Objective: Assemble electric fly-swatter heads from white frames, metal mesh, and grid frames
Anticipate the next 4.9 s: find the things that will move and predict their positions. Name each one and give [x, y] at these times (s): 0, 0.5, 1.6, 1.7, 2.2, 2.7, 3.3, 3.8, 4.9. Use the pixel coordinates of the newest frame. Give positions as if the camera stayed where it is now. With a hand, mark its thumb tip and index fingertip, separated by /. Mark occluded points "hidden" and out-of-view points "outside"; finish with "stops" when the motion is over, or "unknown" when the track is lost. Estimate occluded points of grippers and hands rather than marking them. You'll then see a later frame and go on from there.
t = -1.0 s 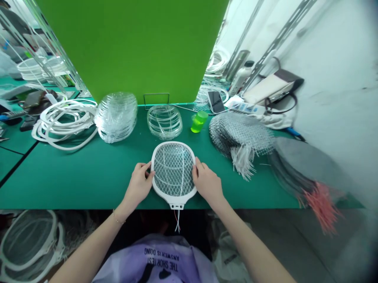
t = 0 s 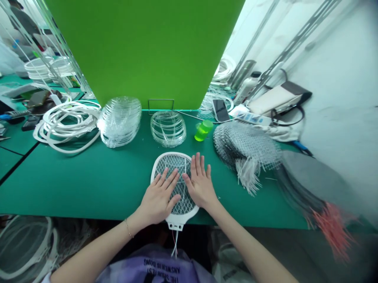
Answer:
green squeeze bottle: [203, 130] [203, 130] [203, 130] [203, 130] [200, 142] [196, 214] [179, 162] [165, 137] [116, 191]
left hand: [180, 197]/[181, 175] [180, 182]/[172, 154] [185, 194]/[183, 173] [181, 196]/[179, 173] [167, 190]/[164, 168] [168, 193]/[164, 169] [181, 207]/[186, 186] [182, 212]/[187, 192] [181, 208]/[188, 189]
right hand: [184, 173]/[193, 155] [182, 166]/[185, 160] [184, 176]/[193, 158] [192, 164]/[200, 147] [191, 140]/[200, 137] [180, 201]/[187, 196] [173, 155]/[180, 153] [156, 136]/[164, 133] [115, 188]/[116, 181]

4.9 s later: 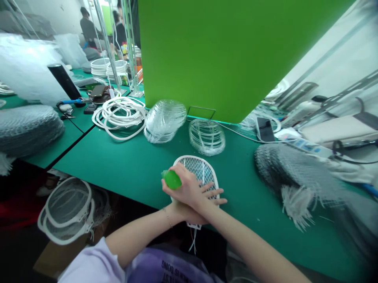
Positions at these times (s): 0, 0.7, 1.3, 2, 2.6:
white swatter head with mesh: [194, 187] [194, 187] [194, 187] [194, 187] [202, 214]
green squeeze bottle: [172, 180] [181, 210] [229, 222] [245, 143] [259, 144]
left hand: [217, 216]/[226, 200] [203, 175]/[205, 161] [204, 177]/[206, 160] [182, 162]/[177, 151] [177, 191]/[182, 189]
right hand: [163, 177]/[166, 171] [174, 205]/[179, 200] [216, 211]/[225, 210] [240, 138]/[259, 138] [241, 208]/[227, 208]

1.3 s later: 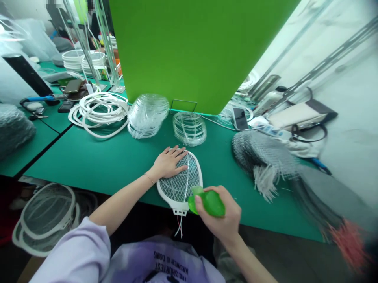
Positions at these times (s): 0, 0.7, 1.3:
white swatter head with mesh: [180, 178] [180, 178] [186, 201]
green squeeze bottle: [207, 203] [224, 133] [232, 131]
left hand: [189, 167]/[190, 151] [167, 155]/[162, 145] [162, 182]/[168, 180]
right hand: [198, 196]/[205, 194] [220, 128]/[235, 127] [219, 190]/[208, 192]

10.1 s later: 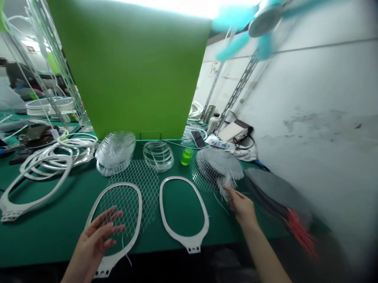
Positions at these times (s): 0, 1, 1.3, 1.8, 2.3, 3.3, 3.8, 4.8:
oval metal mesh with white wire: [133, 200] [114, 206] [117, 220] [113, 218] stops
oval metal mesh with white wire: [209, 173] [188, 201] [186, 203] [186, 203] [186, 203] [184, 204] [180, 207] [176, 213]
left hand: [114, 221]/[114, 207] [94, 231]/[98, 217] [91, 237]/[86, 218] [94, 260]/[85, 213] [99, 260]/[98, 221] [165, 257]/[168, 239] [162, 237]/[150, 208] [170, 236]/[165, 199]
right hand: [223, 185]/[224, 189] [201, 212]/[202, 211] [129, 215]/[132, 220] [123, 220]/[130, 225] [124, 217]/[128, 226] [201, 200]/[203, 203] [195, 200]/[197, 200] [175, 187]/[175, 181]

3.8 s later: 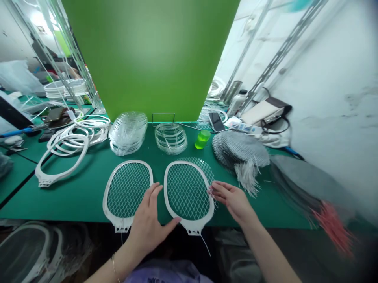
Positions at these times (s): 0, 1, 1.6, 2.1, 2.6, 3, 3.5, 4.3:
clear plastic grid frame: hidden hidden [130, 130] [122, 130] [133, 197] [134, 191] stops
clear plastic grid frame: hidden hidden [172, 137] [184, 149] [192, 189] stops
left hand: [175, 215]/[163, 187] [183, 214]/[178, 180] [120, 140]/[123, 140] [94, 167]/[104, 159] [92, 237]/[111, 225] [129, 171]/[130, 163] [134, 174]/[134, 168] [134, 179]/[133, 168]
right hand: [211, 183]/[213, 184] [189, 170]/[189, 163] [181, 149]/[174, 149] [196, 174]/[180, 168] [146, 158]/[146, 152] [137, 159]/[135, 161] [138, 162]/[137, 164] [130, 217]/[129, 218]

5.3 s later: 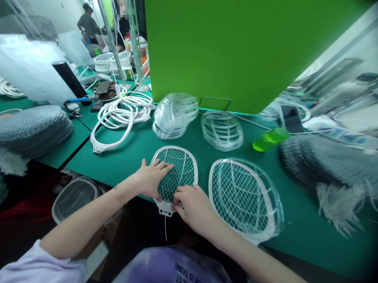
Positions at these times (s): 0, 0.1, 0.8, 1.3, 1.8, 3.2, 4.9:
clear plastic grid frame: [249, 197] [249, 197] [240, 195] [238, 198] [237, 199] [244, 198] [247, 200]
left hand: [162, 200]/[177, 165] [161, 199]/[177, 165] [237, 179]/[236, 164] [241, 181]/[235, 169] [244, 186]/[237, 170] [243, 214]/[248, 191] [212, 213]/[233, 206]
right hand: [174, 203]/[175, 208] [173, 204]/[172, 208] [263, 166]/[259, 167] [253, 167]/[251, 165] [241, 162]/[236, 162] [257, 247]/[258, 239] unknown

